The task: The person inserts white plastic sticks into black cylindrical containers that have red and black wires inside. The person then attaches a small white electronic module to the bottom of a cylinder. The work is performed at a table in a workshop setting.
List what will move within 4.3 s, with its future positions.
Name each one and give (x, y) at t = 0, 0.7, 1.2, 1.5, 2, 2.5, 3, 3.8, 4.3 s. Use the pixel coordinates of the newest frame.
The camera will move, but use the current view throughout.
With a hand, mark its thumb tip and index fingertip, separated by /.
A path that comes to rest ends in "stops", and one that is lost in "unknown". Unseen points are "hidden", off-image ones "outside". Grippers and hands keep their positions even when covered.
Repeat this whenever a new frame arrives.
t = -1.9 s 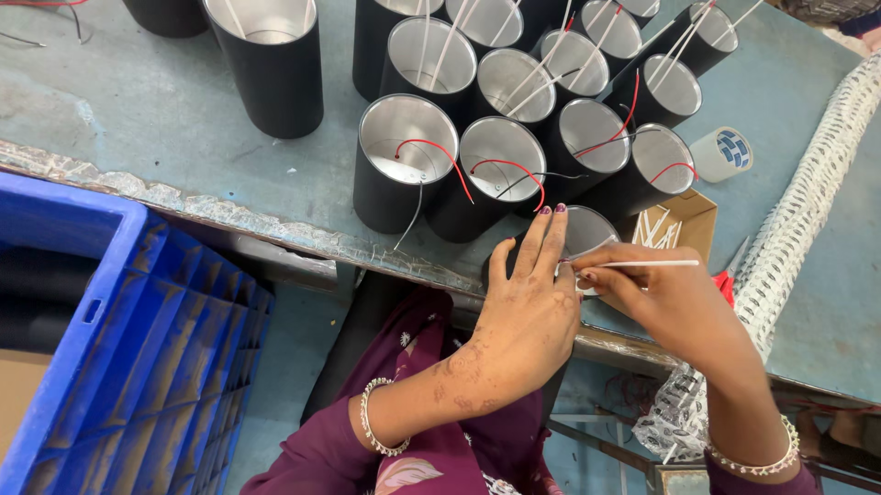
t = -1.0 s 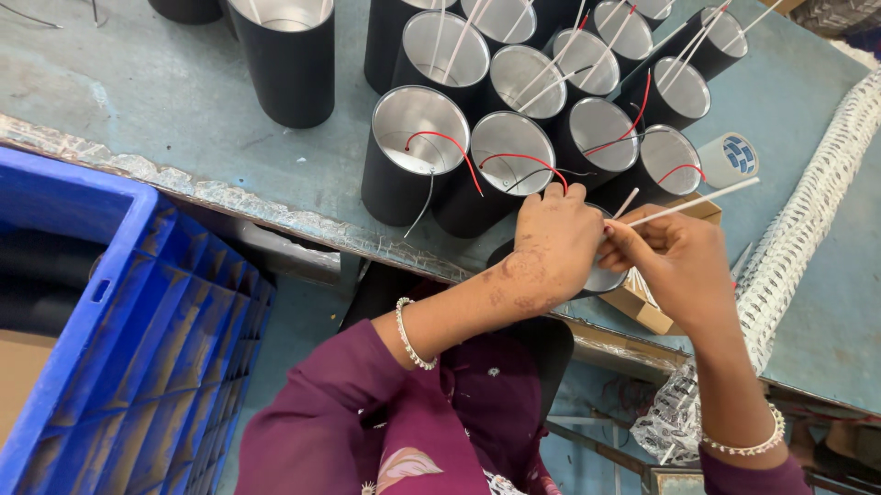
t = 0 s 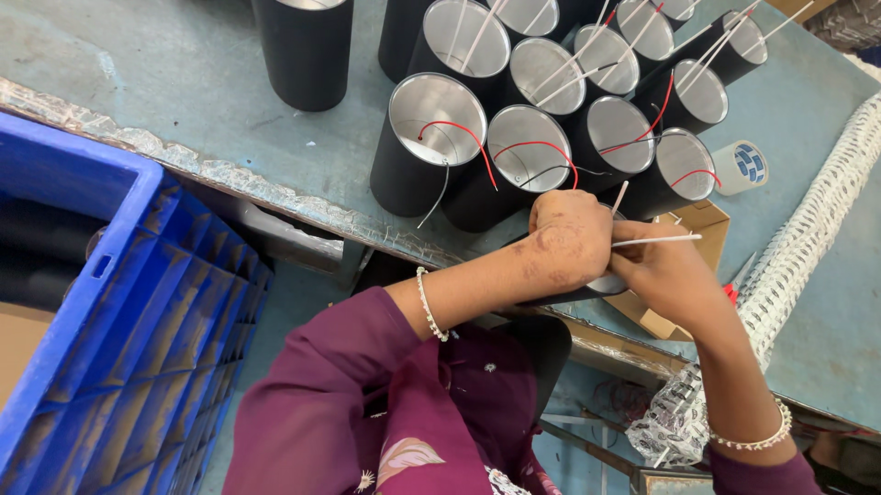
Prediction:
black cylindrical container: (571, 268) (571, 264) (593, 269) (593, 265) (604, 259) (578, 269) (253, 146) (312, 11) outside
white plastic stick: (655, 241) (645, 223) (633, 222) (639, 244) (624, 269) (595, 255) hidden hidden hidden
left hand: (597, 268)/(583, 239) (594, 229)/(583, 223) (603, 234)/(607, 218) (599, 245)/(599, 230) (607, 294)/(596, 209) (583, 325)/(540, 229) (370, 236)/(287, 162) (355, 83)/outside (363, 101)/(296, 45)
right hand: (602, 257)/(593, 246) (592, 274)/(588, 255) (616, 232)/(645, 211) (634, 249)/(627, 235) (628, 249)/(637, 219) (584, 264)/(579, 259) (586, 244)/(567, 253) (582, 238)/(568, 245) (570, 238)/(572, 235)

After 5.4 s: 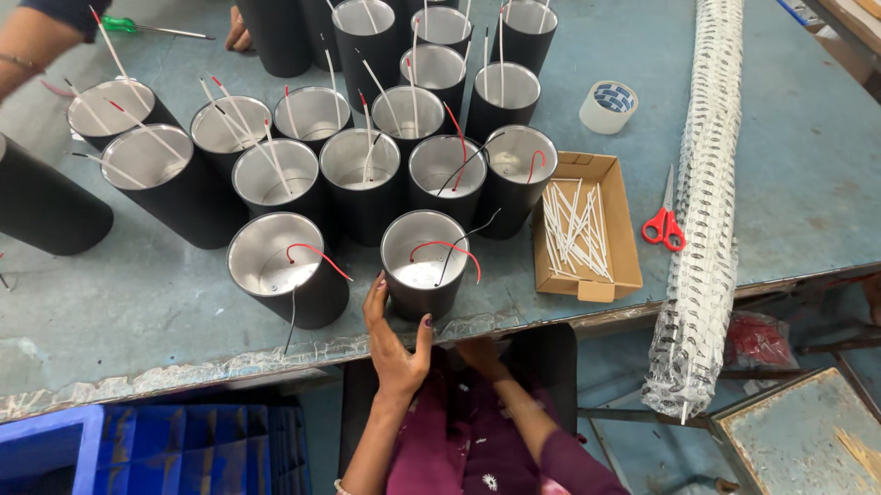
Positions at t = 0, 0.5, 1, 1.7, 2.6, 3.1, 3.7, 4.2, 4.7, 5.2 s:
black cylindrical container: (423, 264) (428, 262) (450, 270) (451, 266) (479, 277) (466, 285) (474, 293) stops
white plastic stick: hidden hidden hidden hidden (580, 210) (619, 196) (614, 184) (593, 208) (603, 187) (594, 205)
left hand: (427, 317)/(380, 282) (456, 310)/(381, 254) (474, 323)/(408, 256) (470, 321)/(406, 256) (493, 338)/(433, 265) (466, 320)/(422, 265) (495, 277)/(506, 266) (505, 282)/(505, 273) stops
right hand: (448, 339)/(453, 318) (433, 360)/(430, 339) (564, 255)/(569, 252) (576, 249)/(583, 255) (570, 244)/(583, 244) (597, 227)/(593, 232) (592, 215)/(584, 219) (583, 229)/(597, 237) (590, 224)/(594, 231) (587, 232)/(598, 241)

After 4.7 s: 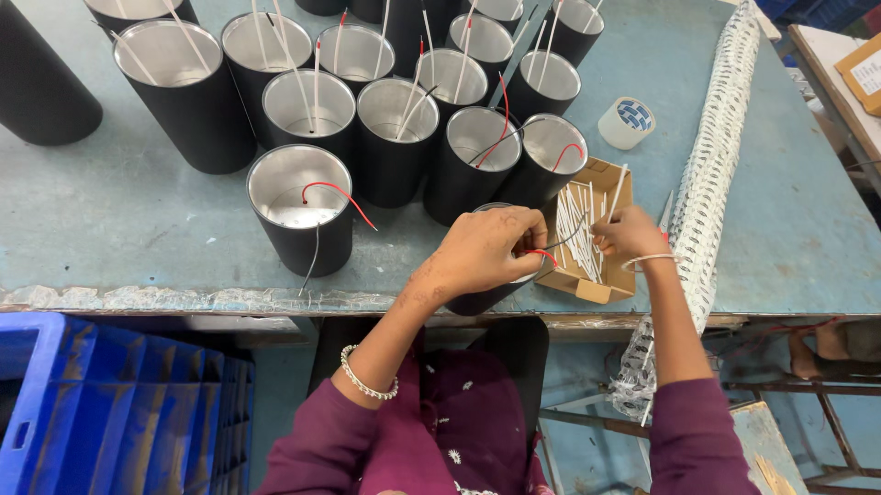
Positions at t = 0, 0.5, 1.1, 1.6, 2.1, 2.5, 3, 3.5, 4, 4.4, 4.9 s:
white plastic stick: (615, 197) (602, 211) (670, 177) (662, 160) (629, 168) (586, 204) (607, 217) (608, 215) (610, 221) (607, 230) (621, 301)
white plastic stick: hidden hidden (699, 180) (719, 181) (708, 186) (641, 192) (640, 195) (547, 206) (527, 205) (536, 210) (610, 188)
left hand: (539, 259)/(530, 247) (539, 257)/(531, 244) (540, 243)/(535, 230) (536, 234)/(537, 217) (533, 235)/(539, 220) (535, 241)/(542, 227) (521, 257)/(536, 240) (529, 261)/(529, 216) (499, 264)/(508, 237) (507, 255)/(510, 248) (488, 215)/(492, 206)
right hand: (595, 229)/(597, 237) (590, 237)/(599, 248) (637, 210)/(635, 200) (624, 187)/(626, 180) (611, 196)/(613, 185) (588, 228)/(579, 217) (583, 235)/(582, 225) (543, 253)/(548, 244) (533, 260)/(548, 254) (523, 254)/(556, 275) (578, 232)/(554, 220)

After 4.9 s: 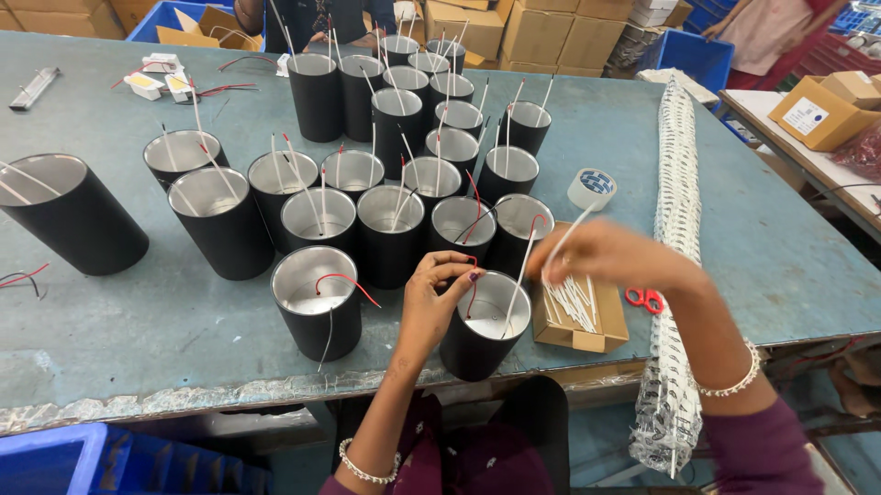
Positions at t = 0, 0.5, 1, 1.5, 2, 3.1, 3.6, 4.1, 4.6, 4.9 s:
white plastic stick: (569, 238) (558, 193) (553, 204) (557, 220) (562, 235) (553, 253) (532, 239) (533, 268) (522, 268) (526, 264)
left hand: (476, 276)/(479, 268) (487, 260)/(491, 255) (492, 264)/(496, 261) (498, 267)/(499, 258) (490, 284)/(494, 276) (498, 287)/(499, 280) (492, 295)/(490, 292) (495, 298)/(490, 295) (492, 298)/(490, 293) (483, 306)/(483, 301)
right hand: (550, 278)/(530, 272) (525, 231)/(516, 219) (522, 237)/(514, 225) (524, 249)/(514, 237) (523, 257)/(513, 249) (500, 274)/(522, 280) (507, 275)/(523, 280) (508, 283)/(499, 280) (490, 289)/(500, 278) (507, 287)/(500, 281)

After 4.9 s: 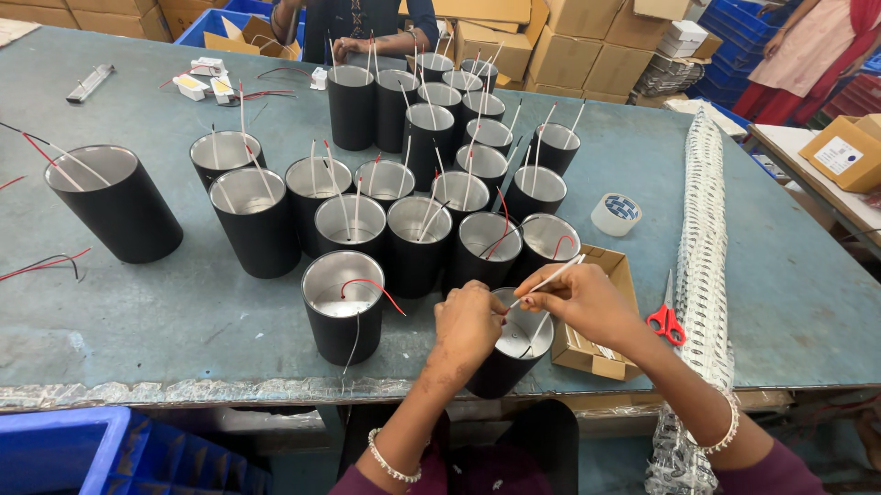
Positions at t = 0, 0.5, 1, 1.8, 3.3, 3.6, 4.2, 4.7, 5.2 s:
white plastic stick: (541, 326) (541, 326) (541, 326) (541, 326) (541, 326) (541, 326) (562, 298) (564, 300) (556, 307)
white plastic stick: (548, 281) (529, 282) (550, 295) (531, 293) stops
left hand: (501, 320)/(502, 315) (502, 320)/(505, 318) (489, 323)/(489, 318) (496, 328)/(488, 321) (508, 323)/(507, 317) (511, 316)/(510, 313) (515, 300)/(513, 281) (543, 338)/(536, 331) (545, 345)/(537, 334)
right hand: (527, 302)/(521, 297) (510, 300)/(518, 308) (522, 314)/(517, 310) (518, 307)/(516, 306) (520, 291)/(531, 296) (529, 284)/(532, 285) (579, 257)/(571, 254) (575, 289)/(562, 270) (541, 319)/(559, 328)

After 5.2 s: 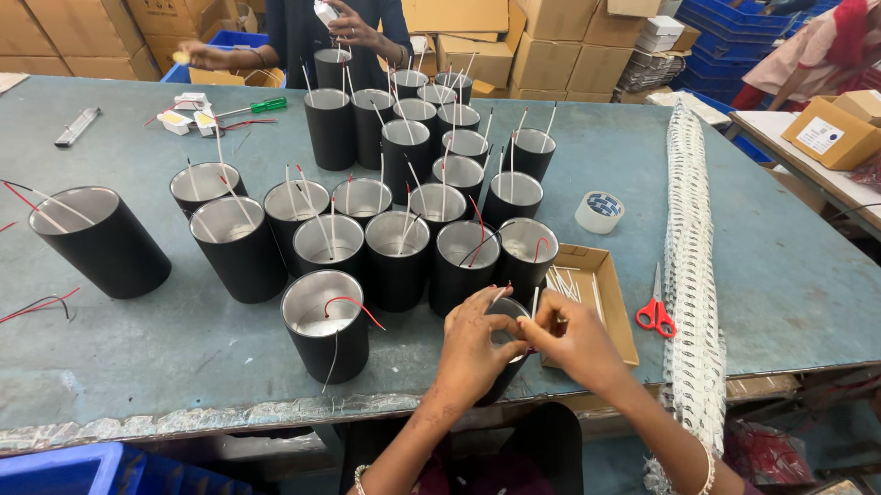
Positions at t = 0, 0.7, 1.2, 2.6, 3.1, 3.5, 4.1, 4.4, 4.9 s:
black cylindrical container: (498, 351) (498, 351) (498, 351) (498, 336) (364, 421) (176, 335) (195, 287) (197, 295) (197, 295)
white plastic stick: (533, 311) (532, 329) (525, 331) (185, 267) stops
left hand: (528, 348)/(520, 338) (521, 341)/(520, 332) (532, 340)/(523, 324) (526, 385)/(453, 296) outside/(334, 378) (240, 342)/(97, 335) (243, 307)/(136, 304) (312, 367)/(249, 362) (372, 361)/(283, 331)
right hand: (523, 323)/(542, 331) (520, 334)/(525, 335) (529, 322)/(546, 331) (570, 321)/(559, 328) (492, 343)/(493, 354) (490, 330)/(496, 339) (496, 339)/(496, 353) (483, 452)/(468, 448) (447, 415)/(454, 397)

